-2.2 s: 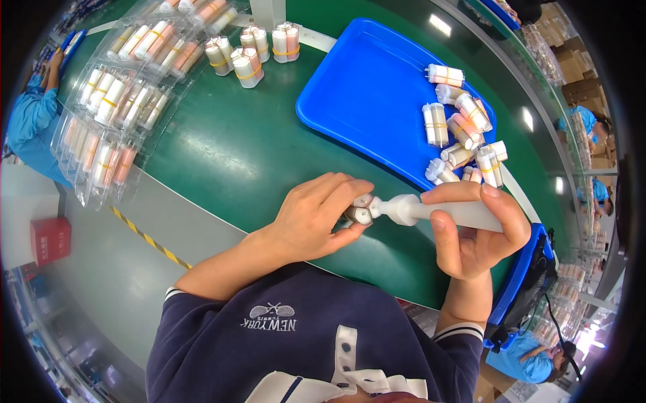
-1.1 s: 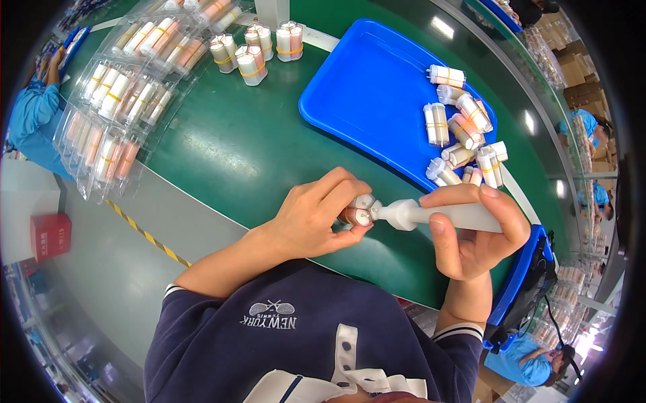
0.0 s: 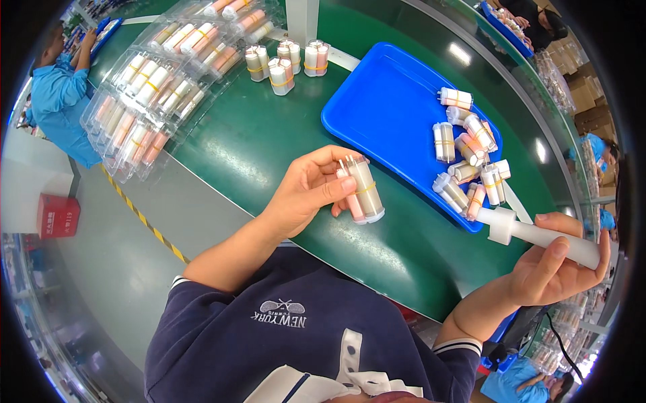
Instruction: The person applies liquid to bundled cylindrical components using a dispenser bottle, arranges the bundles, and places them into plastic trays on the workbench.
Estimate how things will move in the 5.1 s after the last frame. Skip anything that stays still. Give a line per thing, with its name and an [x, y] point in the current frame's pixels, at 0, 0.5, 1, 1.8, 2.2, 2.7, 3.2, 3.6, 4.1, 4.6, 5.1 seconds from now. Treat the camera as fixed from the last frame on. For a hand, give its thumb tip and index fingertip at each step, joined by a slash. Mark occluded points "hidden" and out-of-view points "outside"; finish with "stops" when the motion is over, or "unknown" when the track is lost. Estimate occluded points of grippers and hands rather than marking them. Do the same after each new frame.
white dispenser bottle: [535, 235] [459, 214] [440, 207] [437, 217] [432, 224] [429, 223] [431, 222] [428, 243] [422, 240] [427, 242] [421, 244]
rubber-banded bundle of tubes: [360, 189] [365, 189] [386, 198] [390, 200] [389, 203] [385, 201] [389, 198] [394, 207] [389, 200] [395, 198] [396, 198]
left hand: [356, 179]/[362, 160] [364, 177]/[363, 161] [381, 188]/[386, 165] [393, 205]/[386, 163] [390, 214]/[385, 178] [386, 211]/[380, 178] [371, 193]/[381, 168] [371, 193]/[386, 171] [374, 206]/[383, 174] [373, 184]/[386, 171] [381, 201]/[384, 174]
right hand: [563, 236]/[602, 222] [454, 199]/[463, 174] [407, 218]/[410, 193] [415, 221]/[412, 194] [416, 214]/[412, 197] [415, 209]/[410, 196] [419, 203]/[414, 192] [436, 213]/[394, 193] [428, 201]/[403, 194] [436, 196]/[407, 182] [440, 188]/[412, 176]

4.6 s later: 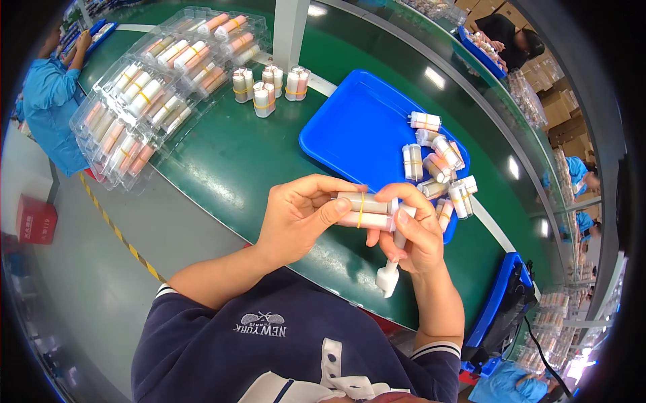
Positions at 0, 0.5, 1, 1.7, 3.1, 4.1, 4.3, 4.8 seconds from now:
white dispenser bottle: [397, 250] [392, 252] [406, 244] [395, 261] [408, 233] [403, 257] stops
rubber-banded bundle of tubes: [365, 212] [367, 212] [377, 201] [370, 214] [374, 201] [382, 207] [382, 211] [382, 219]
left hand: [345, 199]/[357, 188] [352, 214]/[355, 190] [364, 195]/[371, 177] [358, 208]/[366, 184] [362, 217]/[368, 186] [348, 217]/[359, 181] [348, 222]/[360, 183] [349, 233]/[361, 192]
right hand: [402, 208]/[376, 196] [406, 201]/[381, 192] [429, 190]/[389, 176] [407, 222]/[383, 209] [409, 215]/[395, 177] [424, 210]/[389, 177] [422, 218]/[388, 185] [417, 228]/[387, 194]

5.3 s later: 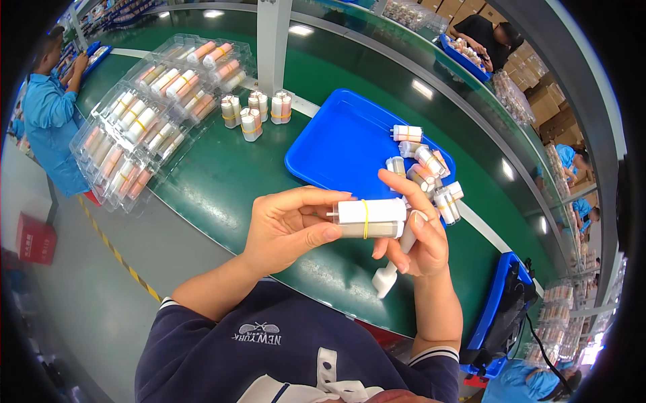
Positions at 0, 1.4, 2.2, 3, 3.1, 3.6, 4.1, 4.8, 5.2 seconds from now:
white dispenser bottle: [400, 252] [395, 238] [400, 229] [405, 227] [405, 228] [381, 221] [379, 221] [397, 228] [386, 234]
rubber-banded bundle of tubes: [369, 219] [354, 214] [327, 201] [302, 206] [299, 205] [299, 192] [296, 194] [333, 238] [334, 241]
left hand: [337, 226]/[345, 192] [333, 226]/[341, 190] [312, 196]/[321, 176] [333, 202]/[297, 190] [331, 198]/[294, 188] [315, 213]/[300, 178] [303, 214]/[297, 172] [339, 252]/[337, 227] [340, 253]/[339, 226]
right hand: [416, 214]/[381, 174] [383, 220]/[377, 199] [400, 191]/[393, 189] [412, 189]/[408, 182] [414, 187]/[410, 181] [373, 210]/[376, 197] [373, 215]/[380, 202] [395, 230]/[396, 217] [375, 238]/[383, 224]

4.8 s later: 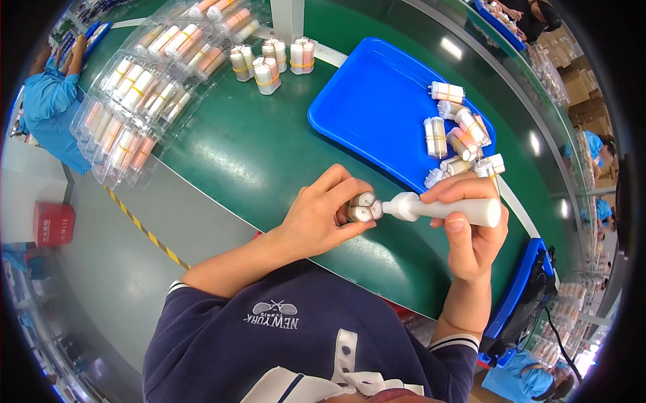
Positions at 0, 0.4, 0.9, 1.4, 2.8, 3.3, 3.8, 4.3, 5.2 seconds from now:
white dispenser bottle: [442, 210] [429, 216] [428, 212] [443, 211] [437, 215] [425, 223] [467, 216] [512, 222] [573, 260]
rubber-banded bundle of tubes: [362, 208] [362, 210] [362, 208] [366, 216] [363, 216] [364, 219] [359, 215] [323, 165] [225, 79]
left hand: [368, 224]/[368, 196] [369, 225]/[370, 194] [369, 223]/[370, 193] [365, 229]/[374, 197] [355, 233]/[380, 198] [356, 233]/[380, 200] [362, 229]/[370, 198] [337, 177]/[328, 153] [306, 119]/[305, 109]
right hand: [440, 213]/[442, 195] [416, 219]/[426, 203] [411, 212]/[422, 197] [436, 212]/[440, 194] [433, 219]/[436, 200] [407, 225]/[419, 208] [487, 218]/[479, 198] [540, 231]/[531, 208] [594, 297]/[596, 268]

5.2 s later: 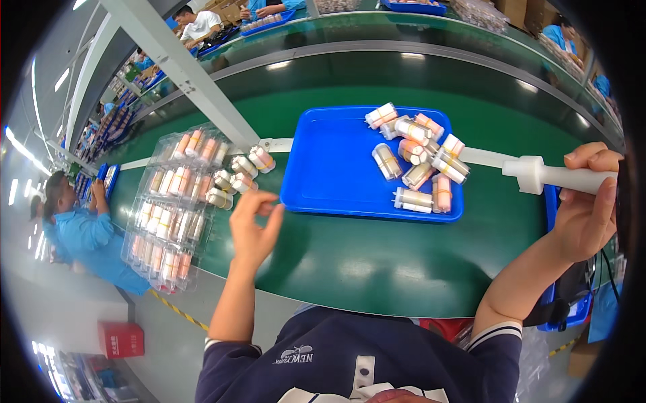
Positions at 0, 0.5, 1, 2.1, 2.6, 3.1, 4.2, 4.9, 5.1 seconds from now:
white dispenser bottle: [560, 176] [568, 187] [533, 173] [373, 231] [372, 230] [381, 223] [370, 232] [368, 236] [368, 241]
rubber-banded bundle of tubes: [387, 161] [385, 163] [332, 202] [348, 252] [350, 251] [343, 250] [347, 253] stops
left hand: [279, 206]/[274, 200] [376, 175]/[391, 161] [320, 194]/[330, 172] [360, 261]/[348, 232] [361, 262]/[351, 235] [354, 261]/[339, 225] [349, 265]/[351, 231] [347, 269]/[351, 241] [348, 268]/[351, 241]
right hand: [612, 189]/[592, 157] [614, 192]/[589, 159] [582, 167]/[558, 142] [364, 237]/[369, 219] [359, 236]/[364, 223] [376, 226]/[378, 208] [361, 240]/[366, 221] [363, 243]/[363, 225] [358, 248]/[359, 228]

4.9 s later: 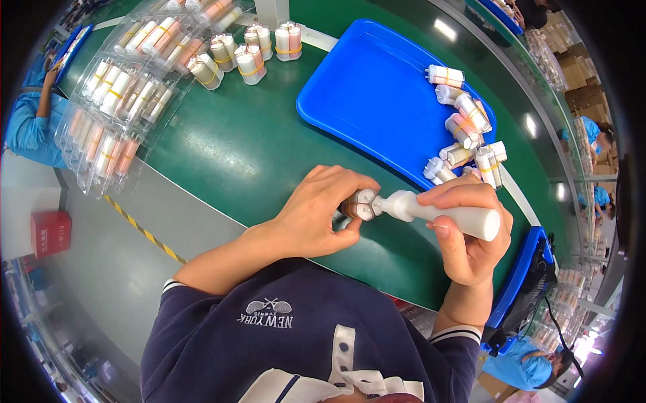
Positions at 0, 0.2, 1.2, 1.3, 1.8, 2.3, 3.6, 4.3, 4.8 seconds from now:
white dispenser bottle: [437, 214] [433, 218] [366, 202] [365, 202] [357, 201] [363, 203] [352, 201] [517, 206] [484, 214]
rubber-banded bundle of tubes: [361, 205] [361, 206] [321, 154] [324, 157] [361, 164] [261, 82] [271, 69] stops
rubber-banded bundle of tubes: [445, 76] [445, 76] [445, 76] [445, 76] [445, 76] [445, 76] [429, 80] [361, 199] [368, 207]
left hand: [350, 219]/[372, 190] [352, 219]/[373, 191] [352, 152]/[339, 129] [355, 145]/[337, 133] [371, 147]/[367, 150] [276, 88]/[252, 66] [424, 94]/[415, 65] [355, 217]/[360, 187] [367, 216]/[376, 180]
right hand: [423, 217]/[437, 198] [412, 219]/[430, 198] [356, 205]/[367, 199] [355, 205]/[367, 200] [355, 206]/[361, 194] [354, 207]/[366, 198] [346, 208]/[357, 195] [529, 201]/[529, 189] [497, 216]/[496, 193]

